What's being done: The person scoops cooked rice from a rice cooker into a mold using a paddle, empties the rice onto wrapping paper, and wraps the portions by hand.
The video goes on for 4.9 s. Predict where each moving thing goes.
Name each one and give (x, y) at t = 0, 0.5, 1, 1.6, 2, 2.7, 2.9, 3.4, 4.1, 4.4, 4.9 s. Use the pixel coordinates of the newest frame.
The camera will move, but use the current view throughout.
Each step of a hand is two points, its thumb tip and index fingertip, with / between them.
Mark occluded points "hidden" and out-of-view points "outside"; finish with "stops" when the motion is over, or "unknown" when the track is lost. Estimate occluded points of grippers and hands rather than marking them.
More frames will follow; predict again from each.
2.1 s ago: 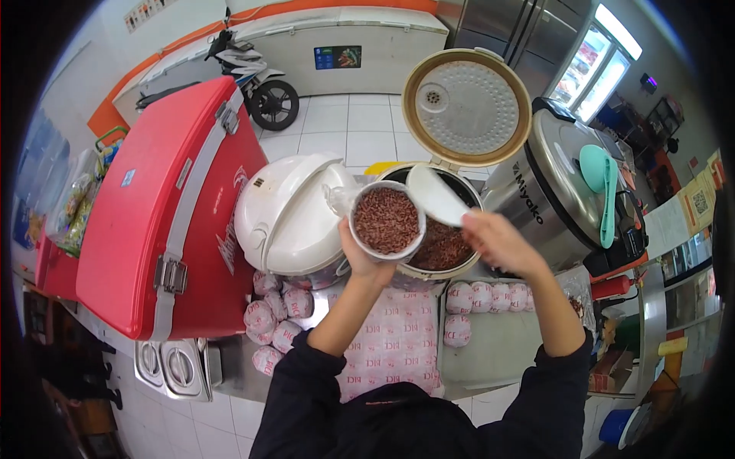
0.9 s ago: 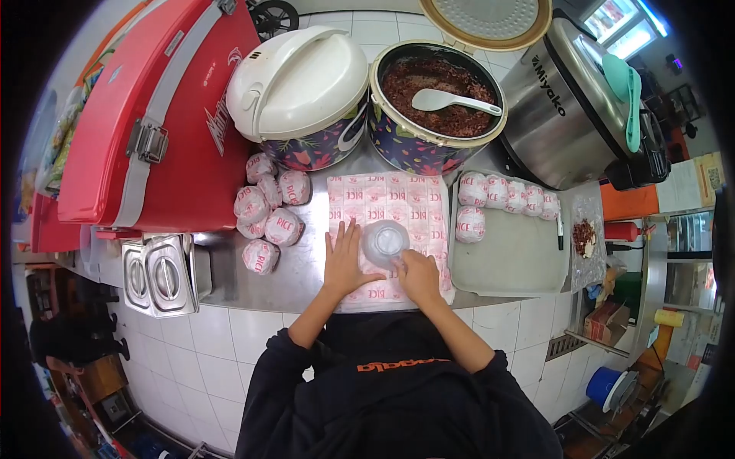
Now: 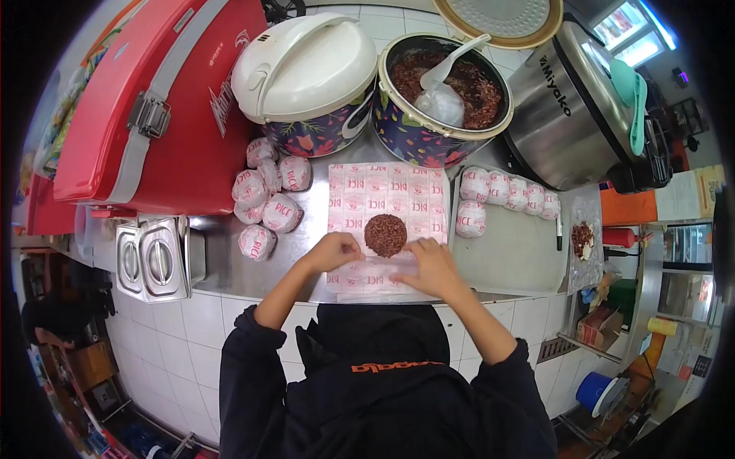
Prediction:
pink-printed rice wrapper: (387, 229) (382, 235) (384, 228) (383, 230) (379, 252) (378, 245) (377, 251) (375, 253) (395, 245) (405, 238) (455, 241)
left hand: (360, 258)/(355, 257) (327, 279)/(330, 276) (337, 247)/(333, 240) (375, 269)/(378, 245) (368, 275)/(377, 257) (360, 230)/(361, 215) (355, 245)/(359, 236) (356, 258)/(360, 247) (396, 249)/(397, 245) (403, 241)/(404, 227) (462, 262)/(471, 217)
right hand: (403, 263)/(411, 253) (420, 293)/(420, 290) (427, 248)/(429, 244) (400, 212)/(400, 208) (391, 285)/(390, 269) (400, 252)/(410, 244) (398, 257)/(406, 249) (395, 272)/(395, 252) (402, 240)/(401, 235) (408, 257)/(406, 238) (462, 228)/(459, 222)

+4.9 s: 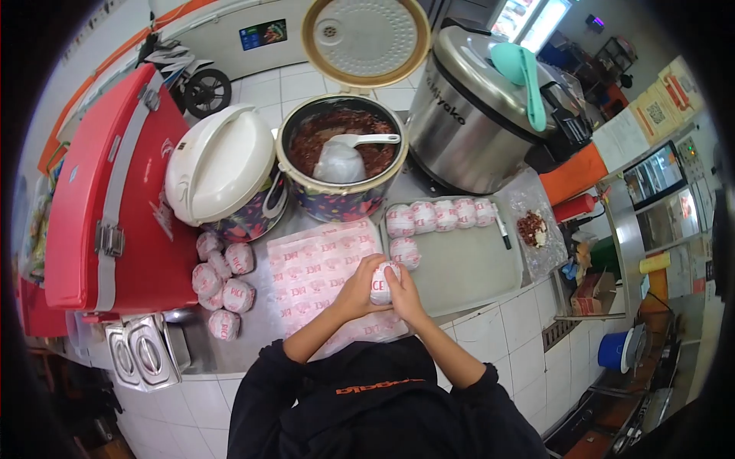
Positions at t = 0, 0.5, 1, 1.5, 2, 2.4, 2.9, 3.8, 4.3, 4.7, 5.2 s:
white rice paddle: (362, 139) (362, 139) (362, 139) (351, 139) (341, 139) (331, 138) (321, 148) (306, 143) (322, 162) (350, 159) (348, 148)
plastic-covered rice mold bowl: (340, 163) (340, 163) (340, 163) (331, 148) (323, 266) (356, 271) (332, 270) (326, 272) (328, 274) (306, 251) (301, 222)
pink-printed rice wrapper: (384, 282) (426, 249) stops
left hand: (393, 300)/(386, 258) (423, 278)/(415, 236) (429, 264)/(430, 240) (320, 217)/(296, 180) (285, 239)/(316, 231) (313, 247)/(345, 241) (288, 252)/(320, 241) (284, 256)/(315, 241) (288, 256)/(320, 241) (261, 236)/(293, 218) (254, 207)/(277, 191)
right hand: (384, 269)/(384, 264) (429, 233)/(439, 243) (454, 192)/(450, 190) (334, 128)/(328, 122) (365, 134)/(367, 138) (339, 149)/(345, 151) (342, 142)/(348, 144) (320, 139)/(319, 139) (342, 153)/(345, 154) (355, 148)/(356, 144) (353, 144)/(353, 145)

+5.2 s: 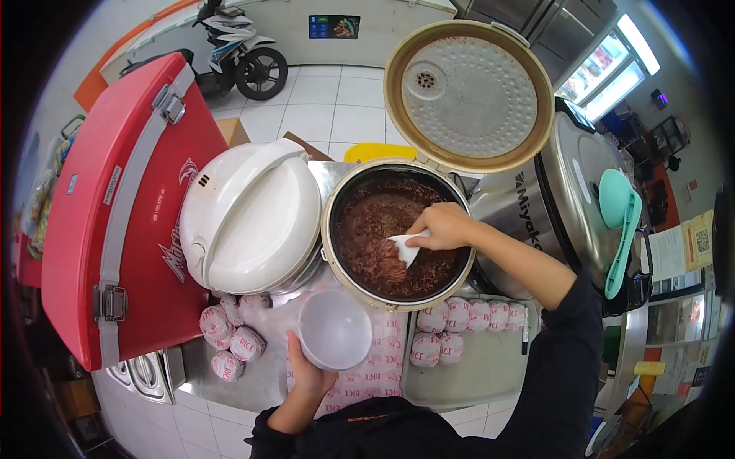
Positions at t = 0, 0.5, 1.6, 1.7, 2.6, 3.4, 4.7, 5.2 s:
white rice paddle: (407, 244) (420, 232) (391, 241) (391, 236) (388, 208) (392, 240) (376, 217) (416, 222)
plastic-covered rice mold bowl: (334, 329) (393, 225) (329, 331) (318, 335) (322, 340) (332, 334) (285, 276) (326, 259)
left hand: (286, 326)/(314, 295) (362, 215)/(381, 199) (293, 315)/(323, 299) (287, 317)/(318, 300) (284, 317)/(330, 304) (292, 319)/(328, 298) (238, 276)/(269, 242) (273, 255)/(308, 228)
right hand: (415, 247)/(413, 242) (473, 264)/(455, 229) (420, 243)/(421, 242) (426, 234)/(428, 233) (416, 214)/(418, 214) (397, 246)/(391, 237) (396, 222)/(400, 210) (439, 231)/(431, 217)

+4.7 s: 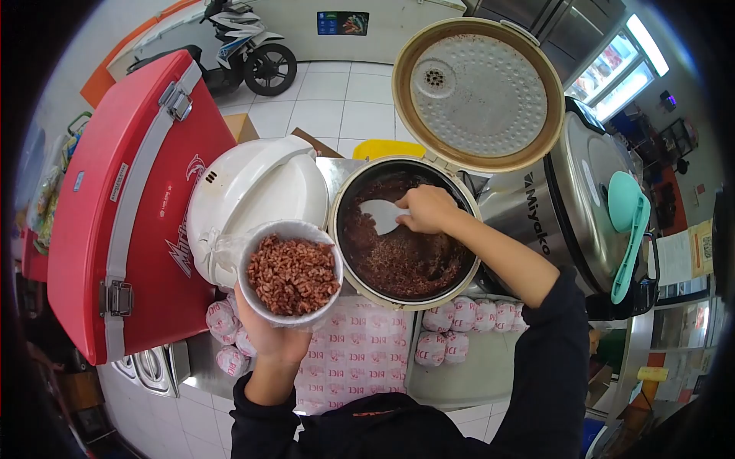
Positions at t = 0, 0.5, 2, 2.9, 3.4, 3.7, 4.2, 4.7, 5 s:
white rice paddle: (384, 215) (424, 223) (430, 276) (395, 298) (355, 372) (404, 292) (329, 422) (386, 328) (406, 302)
plastic-covered rice mold bowl: (291, 274) (335, 252) (404, 250) (386, 229) (353, 253) (328, 299) (337, 245) (366, 212) (358, 208)
left hand: (244, 273)/(275, 240) (279, 253)/(314, 226) (381, 227)/(416, 230) (332, 253)/(370, 221) (288, 301)/(323, 272) (282, 338)/(311, 323) (272, 316)/(304, 281) (326, 247)/(340, 224) (305, 227)/(337, 207)
right hand: (404, 220)/(408, 209) (447, 230)/(439, 216) (445, 287)/(471, 275) (409, 305)/(413, 316) (399, 342)/(412, 333) (438, 277)/(459, 262) (375, 389)/(379, 382) (415, 297)/(416, 326) (433, 288)/(435, 307)

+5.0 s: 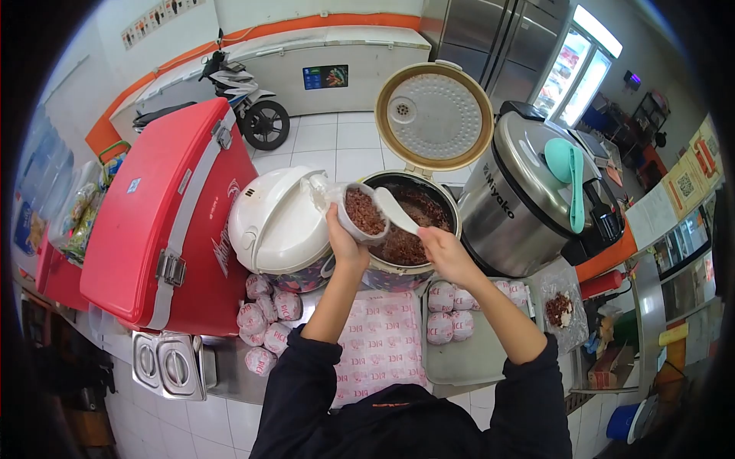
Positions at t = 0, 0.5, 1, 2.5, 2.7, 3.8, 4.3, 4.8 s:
white rice paddle: (397, 213) (384, 219) (372, 226) (406, 210) stops
plastic-covered rice mold bowl: (362, 213) (364, 221) (353, 227) (366, 354) (373, 344) (376, 229) stops
left hand: (330, 205)/(349, 194) (339, 209)/(362, 197) (341, 232)/(331, 212) (363, 382)/(343, 341) (355, 383)/(339, 359) (348, 377)/(342, 371) (323, 390)/(327, 386) (346, 383)/(348, 372)
right hand: (418, 227)/(425, 248) (402, 241)/(420, 242) (393, 238)/(398, 266) (369, 373)/(381, 373) (385, 343)/(391, 349) (389, 394)/(394, 389) (398, 392)/(397, 392) (385, 344)/(388, 331)

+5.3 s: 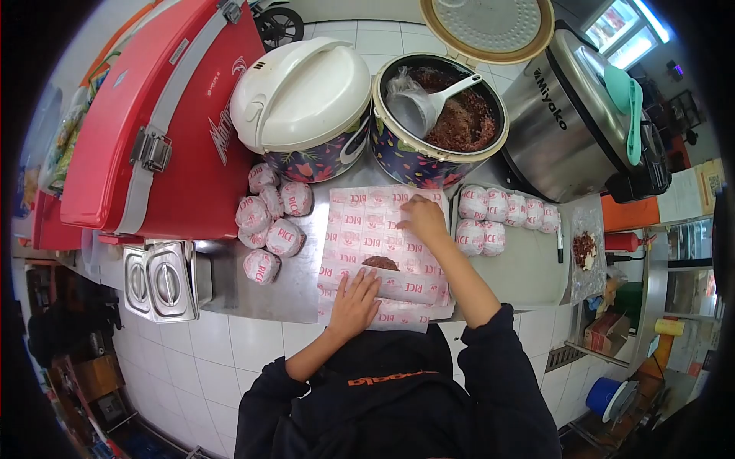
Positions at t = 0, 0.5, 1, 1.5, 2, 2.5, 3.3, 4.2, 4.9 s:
pink-printed rice wrapper: (385, 247) (384, 256) (381, 271) (379, 273) (380, 273) (380, 269) (392, 263) (400, 277) (514, 244)
left hand: (377, 303)/(379, 280) (377, 280)/(378, 253) (368, 298)/(379, 281) (354, 279)/(349, 271) (357, 274)/(356, 266) (363, 277)/(362, 263) (391, 270)/(388, 252) (401, 306)/(390, 257) (442, 250)/(431, 213)
right hand: (400, 225)/(404, 213) (405, 233)/(406, 231) (394, 303)/(394, 289) (404, 289)/(403, 282) (402, 271)/(404, 271) (397, 284)/(399, 268) (394, 284)/(389, 270) (392, 278)/(396, 262) (522, 236)/(524, 242)

